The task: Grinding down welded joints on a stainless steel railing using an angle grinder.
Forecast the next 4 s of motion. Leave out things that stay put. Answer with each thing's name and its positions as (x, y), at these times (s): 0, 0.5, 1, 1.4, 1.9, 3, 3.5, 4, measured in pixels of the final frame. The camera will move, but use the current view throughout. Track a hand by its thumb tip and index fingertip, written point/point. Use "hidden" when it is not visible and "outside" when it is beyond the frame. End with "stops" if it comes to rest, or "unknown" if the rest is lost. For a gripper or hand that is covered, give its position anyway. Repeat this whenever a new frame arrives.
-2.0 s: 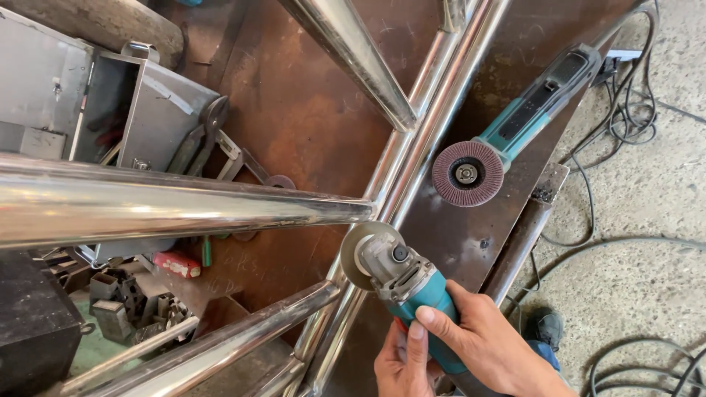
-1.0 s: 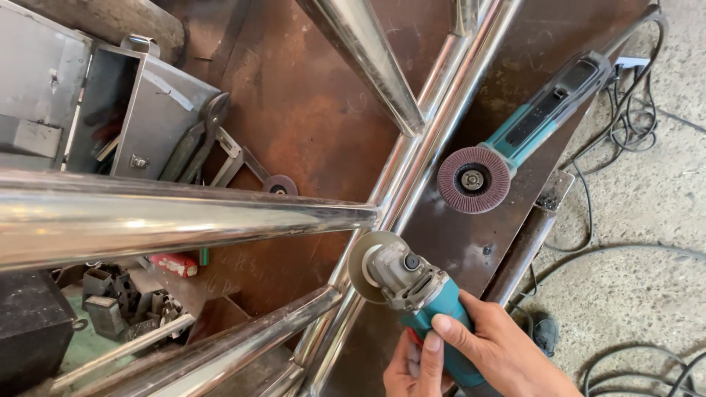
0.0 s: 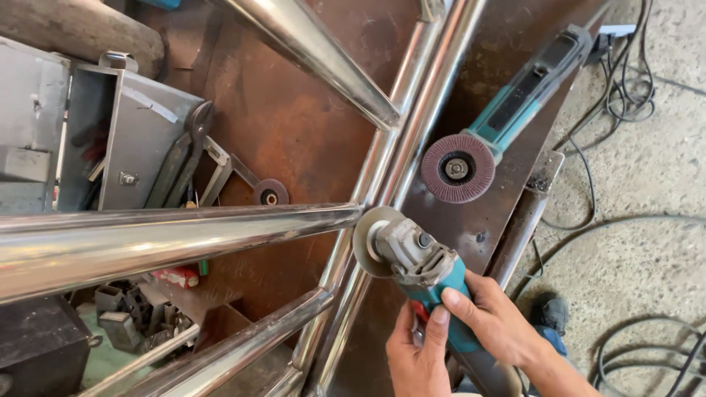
teal and black angle grinder with thin disc and red switch: (446, 298) (448, 296) (452, 294) (457, 289) (455, 282) (459, 252) (457, 255) (467, 248)
left hand: (445, 316)/(436, 294) (449, 308)/(435, 285) (449, 304)/(442, 285) (448, 296)/(451, 284) (444, 295)/(448, 281) (445, 257)/(458, 246) (447, 261)/(452, 243) (455, 260)/(461, 239)
right hand: (446, 294)/(434, 294) (448, 285)/(435, 288) (450, 282)/(439, 289) (452, 279)/(448, 286) (448, 278)/(445, 282) (451, 239)/(445, 234) (454, 240)/(444, 224) (464, 238)/(452, 222)

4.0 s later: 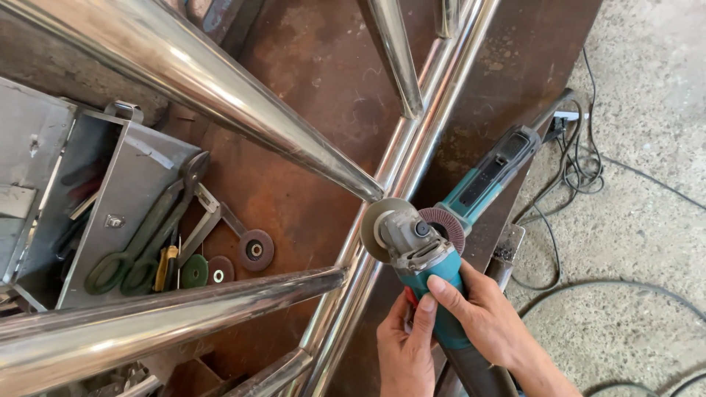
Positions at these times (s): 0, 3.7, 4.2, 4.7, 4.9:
teal and black angle grinder with thin disc and red switch: (438, 291) outside (541, 295) (436, 304) (421, 291)
left hand: (427, 301)/(434, 284) (628, 274)/(603, 289) (522, 316)/(545, 292) (409, 323)/(452, 320) (392, 310)/(440, 309)
right hand: (435, 280)/(426, 267) outside (515, 309)/(517, 288) (431, 329)/(438, 295) (422, 319)/(431, 288)

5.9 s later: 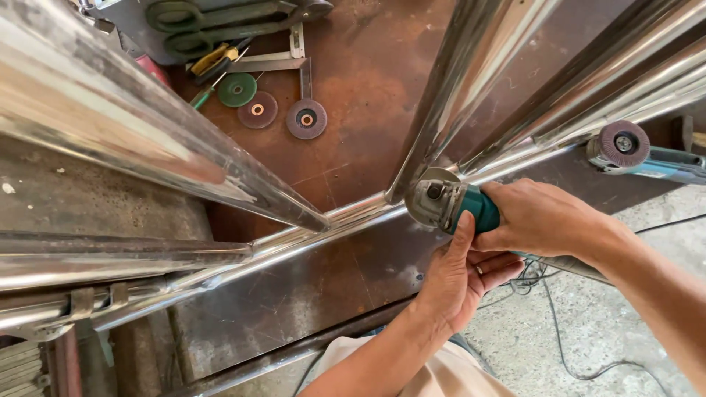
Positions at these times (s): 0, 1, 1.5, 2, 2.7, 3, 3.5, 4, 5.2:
teal and black angle grinder with thin disc and red switch: (485, 215) (469, 275) (478, 293) (482, 292) (493, 293) (501, 290) (502, 290) (495, 296) (483, 298)
left hand: (465, 222)/(502, 234) (456, 279)/(473, 292) (472, 284)/(471, 301) (474, 284)/(476, 294) (489, 287)/(491, 296) (493, 285)/(498, 295) (492, 285)/(499, 296) (489, 289)/(493, 300) (482, 287)/(482, 305)
right hand: (476, 248)/(493, 222) (459, 307)/(478, 283) (460, 298)/(464, 280) (466, 299)/(465, 275) (480, 303)/(478, 284) (485, 300)/(486, 283) (489, 301)/(492, 286) (479, 306)/(479, 292) (469, 302)/(458, 289)

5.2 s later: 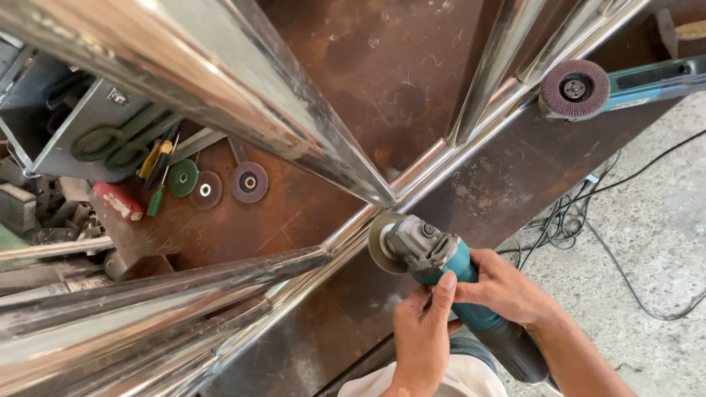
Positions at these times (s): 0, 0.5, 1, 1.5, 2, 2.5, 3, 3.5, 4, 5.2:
teal and black angle grinder with thin disc and red switch: (460, 285) (463, 281) (466, 278) (464, 279) (467, 283) (486, 277) (488, 278) (482, 277) (477, 277) (469, 296)
left hand: (448, 279)/(462, 292) (451, 274)/(465, 290) (450, 275)/(467, 290) (444, 279)/(463, 287) (447, 279)/(466, 288) (464, 274)/(485, 280) (492, 304)/(460, 270) (489, 302)/(455, 267) (480, 297)/(451, 268) (459, 305)/(452, 288)
right hand: (447, 293)/(440, 279) (453, 288)/(444, 272) (454, 288)/(445, 272) (448, 291)/(440, 270) (447, 290)/(446, 275) (470, 284)/(466, 273) (508, 236)/(459, 251) (499, 232)/(450, 251) (492, 234)/(449, 252) (468, 260)/(445, 276)

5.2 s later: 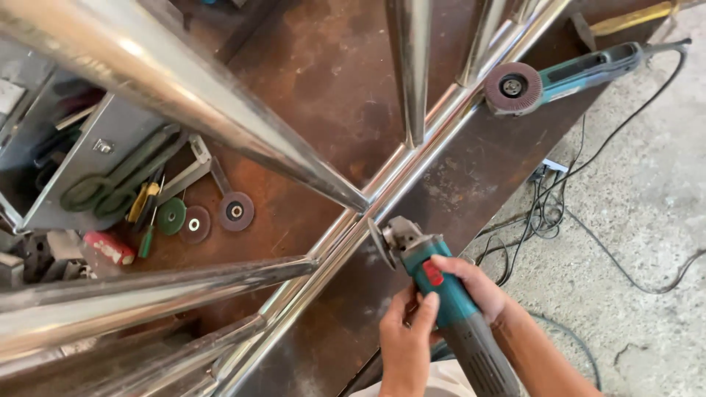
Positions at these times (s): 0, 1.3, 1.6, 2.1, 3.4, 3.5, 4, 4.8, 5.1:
teal and black angle grinder with thin disc and red switch: (443, 293) (474, 209) (477, 211) (475, 220) (466, 243) (465, 244) (465, 247) (467, 241) (467, 230)
left hand: (432, 301)/(427, 288) (450, 221)/(486, 214) (455, 224)/(488, 218) (453, 229)/(485, 229) (453, 251)/(477, 255) (451, 253)/(478, 260) (452, 253)/(477, 258) (458, 247)/(479, 251) (452, 238)/(481, 237)
right hand: (436, 259)/(421, 280) (477, 241)/(485, 217) (482, 243)/(493, 220) (474, 251)/(484, 232) (464, 278)/(477, 252) (464, 279)/(480, 253) (462, 276)/(470, 259) (464, 270)/(470, 252) (471, 259)/(482, 235)

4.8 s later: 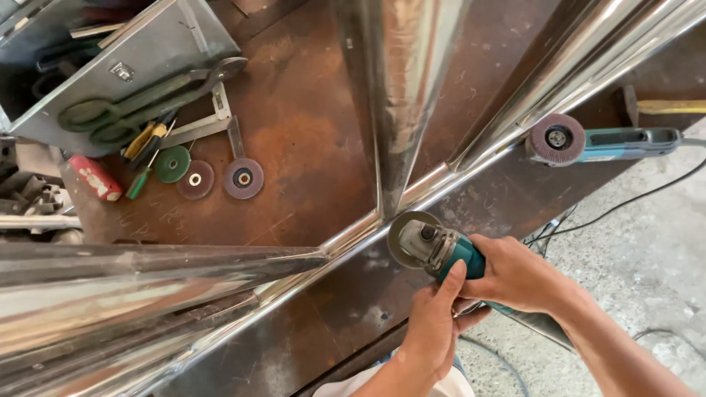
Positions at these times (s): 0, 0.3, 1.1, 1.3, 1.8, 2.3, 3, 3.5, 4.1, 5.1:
teal and black angle grinder with thin disc and red switch: (469, 265) (475, 254) (501, 210) (498, 229) (497, 217) (498, 217) (456, 303) (449, 279) (424, 298) (443, 287)
left hand: (462, 269)/(478, 278) (461, 259)/(485, 266) (484, 217)/(512, 225) (481, 236)/(509, 246) (481, 223)/(509, 231) (484, 222)/(511, 235) (442, 302)/(452, 307) (434, 283)/(449, 292) (424, 287)/(426, 297) (446, 278)/(442, 295)
right hand: (456, 291)/(467, 275) (469, 284)/(487, 264) (489, 242)/(516, 223) (490, 260)/(510, 241) (483, 249)/(510, 230) (482, 247)/(508, 230) (442, 324)/(449, 309) (430, 308)/(447, 290) (412, 310)/(413, 291) (424, 296)/(422, 283)

